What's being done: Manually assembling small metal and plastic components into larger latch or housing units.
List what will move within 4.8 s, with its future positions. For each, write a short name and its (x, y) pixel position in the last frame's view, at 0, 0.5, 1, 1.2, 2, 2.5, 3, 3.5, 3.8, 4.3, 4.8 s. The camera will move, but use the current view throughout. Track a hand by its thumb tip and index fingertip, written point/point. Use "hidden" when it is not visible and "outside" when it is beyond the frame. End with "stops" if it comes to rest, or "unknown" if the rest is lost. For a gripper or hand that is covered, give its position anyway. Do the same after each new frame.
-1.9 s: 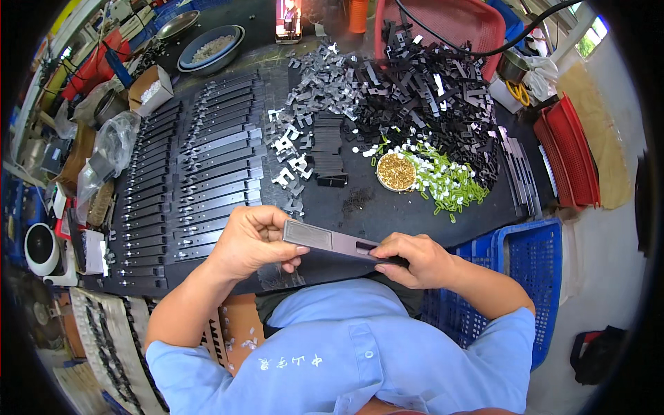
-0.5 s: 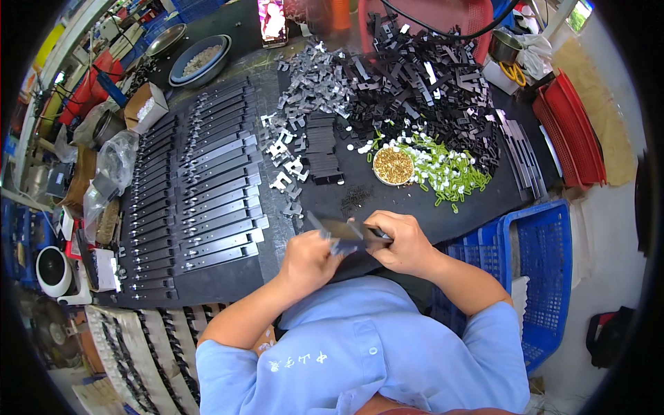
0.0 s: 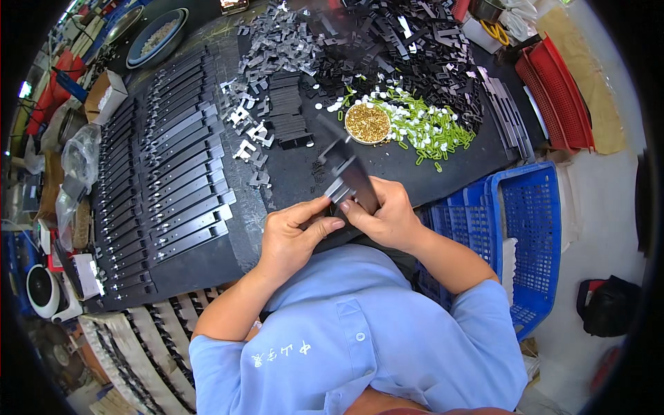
long slotted metal latch housing: (351, 172) (398, 160) (405, 170) (386, 168) (392, 183) (347, 226) (348, 225) (337, 226) (308, 252) (213, 268) (278, 263)
small black end cap: (334, 209) (335, 207) (332, 208) (342, 216) (334, 212) (294, 246) (322, 234) hidden hidden hidden hidden
left hand: (334, 225)/(329, 200) (340, 223)/(333, 194) (335, 220)/(329, 192) (339, 226)/(337, 199) (333, 224)/(328, 197) (297, 262)/(288, 231) (313, 248)/(314, 233) (315, 252)/(321, 232) (296, 266)/(296, 251) (194, 288)/(175, 276) (246, 255)/(249, 242)
right hand: (340, 209)/(341, 197) (347, 210)/(342, 202) (345, 215)/(340, 207) (347, 214)/(343, 208) (344, 219)/(344, 209) (381, 232)/(376, 210) (378, 232)/(364, 203) (375, 229)/(363, 201) (338, 264)/(322, 230) (349, 222)/(340, 197) (308, 275)/(280, 246)

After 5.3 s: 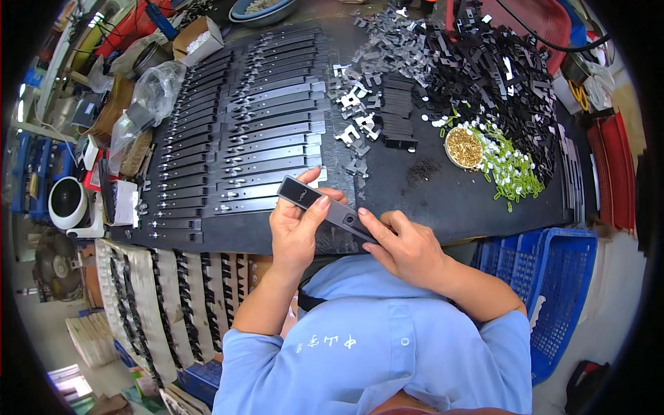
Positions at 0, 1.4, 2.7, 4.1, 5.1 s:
long slotted metal latch housing: (332, 211) (277, 215) stops
small metal latch bracket: hidden hidden (395, 247) (410, 230) (384, 229)
left hand: (324, 199)/(314, 168) (248, 228)/(232, 202) (394, 256)/(405, 221) (405, 233)/(408, 220) (379, 238)/(380, 223)
right hand: (369, 249)/(360, 212) (439, 112)/(443, 109) (414, 258)/(409, 251) (417, 192)/(419, 187) (407, 194)/(405, 191)

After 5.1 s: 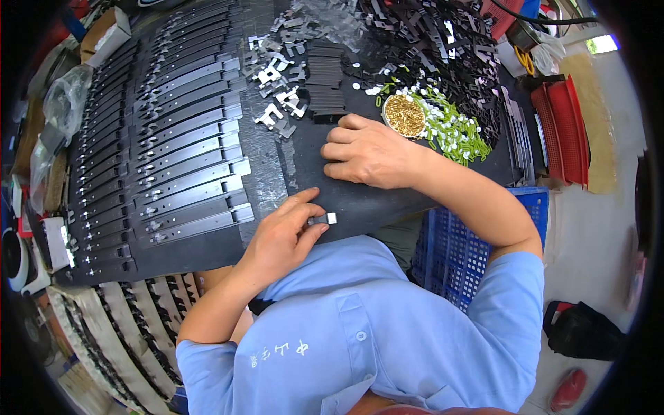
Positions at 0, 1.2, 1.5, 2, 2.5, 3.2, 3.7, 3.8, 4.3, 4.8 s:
small metal latch bracket: (325, 219) (332, 212) (323, 211) (337, 209) (361, 180) (358, 183) (363, 180) (364, 181) (364, 177) (367, 188)
left hand: (322, 229)/(319, 213) (332, 220)/(335, 204) (326, 217)/(330, 207) (344, 216)/(342, 202) (356, 186)/(357, 171) (350, 186)/(353, 172) (357, 185)/(359, 169) (357, 185)/(359, 169) (356, 183)/(357, 167) (360, 193)/(363, 177)
right hand: (345, 175)/(343, 172) (350, 218)/(352, 213) (338, 214)/(345, 207) (412, 123)/(418, 120) (406, 124)/(406, 119) (412, 123)/(411, 119) (408, 122)/(408, 121) (404, 122)/(404, 121) (401, 132)/(402, 128) (378, 186)/(383, 177)

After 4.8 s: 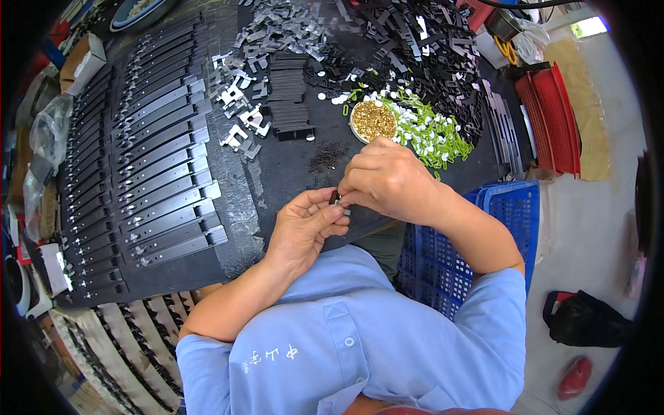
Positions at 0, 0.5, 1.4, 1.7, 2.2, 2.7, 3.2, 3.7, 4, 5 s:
small metal latch bracket: (338, 201) (342, 209) (342, 233) (343, 231) (329, 205) (328, 214) (312, 213) (328, 211) (330, 211) (344, 212)
flat metal strip with a hole: hidden hidden hidden hidden hidden hidden (378, 202) (361, 220) (349, 217) (360, 210)
left hand: (331, 207)/(333, 190) (331, 208)/(337, 195) (330, 243)/(324, 193) (330, 240)/(320, 188) (318, 216)/(325, 199) (313, 215)/(322, 203) (300, 222)/(307, 200) (325, 220)/(330, 200) (329, 217)/(335, 197) (334, 228)/(339, 208)
right hand: (347, 200)/(351, 191) (348, 213)/(352, 201) (350, 223)/(340, 207) (357, 230)/(334, 218) (368, 179)/(347, 133) (418, 65)/(411, 59) (409, 197)/(406, 190) (359, 234)/(359, 213) (351, 228)/(347, 201) (363, 216)/(363, 199)

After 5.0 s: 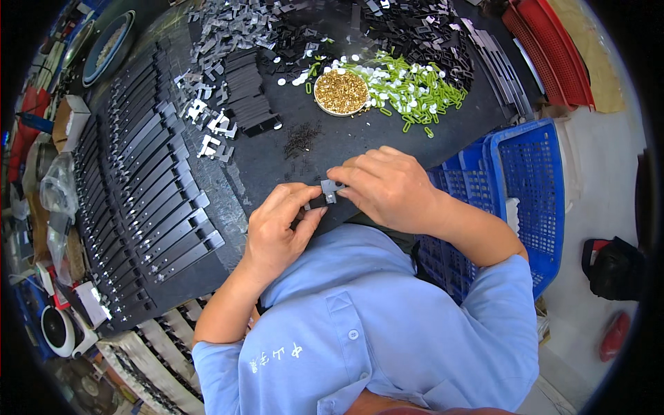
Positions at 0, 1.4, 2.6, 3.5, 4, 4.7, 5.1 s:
small metal latch bracket: (325, 194) (338, 220) (359, 195) (274, 222) (258, 204) (260, 198) (270, 197)
flat metal strip with a hole: (341, 188) (385, 224) (394, 200) (325, 199) (309, 173) (315, 164) (333, 172)
small black plastic slider: hidden hidden hidden (353, 161) (354, 155) (364, 147) (388, 149)
left hand: (320, 212)/(319, 191) (340, 226)/(342, 213) (358, 203)/(361, 189) (284, 227)/(282, 214) (267, 211)/(262, 196) (264, 201)/(259, 185) (276, 200)/(273, 185)
right hand: (345, 194)/(338, 176) (426, 139)/(424, 126) (419, 62)/(409, 56) (370, 170)/(359, 164) (362, 164)/(348, 138) (370, 158)/(357, 120) (377, 168)/(366, 123)

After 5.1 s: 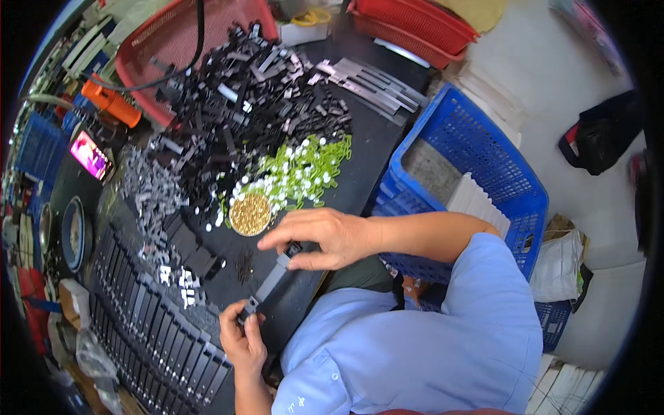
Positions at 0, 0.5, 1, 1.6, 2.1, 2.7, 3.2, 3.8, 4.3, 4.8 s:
small metal latch bracket: (245, 314) (257, 316) (250, 317) (222, 355) (250, 345) stops
flat metal strip with a hole: (271, 281) (284, 282) (275, 281) (246, 325) (257, 338) stops
small black plastic slider: (292, 250) (307, 252) (296, 248) (297, 278) (297, 296) (296, 296) (298, 296) (293, 297) stops
long slotted metal latch housing: hidden (377, 97) (369, 98) (296, 259) (291, 300) (302, 288) (303, 288) (289, 303) stops
left hand: (249, 316)/(243, 305) (264, 315)/(257, 308) (255, 317)/(246, 310) (228, 354)/(220, 347) (257, 348)/(250, 341) stops
right hand: (294, 266)/(263, 245) (366, 107)/(377, 96) (373, 98)/(377, 84) (333, 238)/(309, 229) (333, 274)/(309, 258) (305, 198)/(298, 193) (294, 193)/(293, 190) (302, 287)/(298, 288) (308, 285)/(302, 290) (303, 291)/(297, 297)

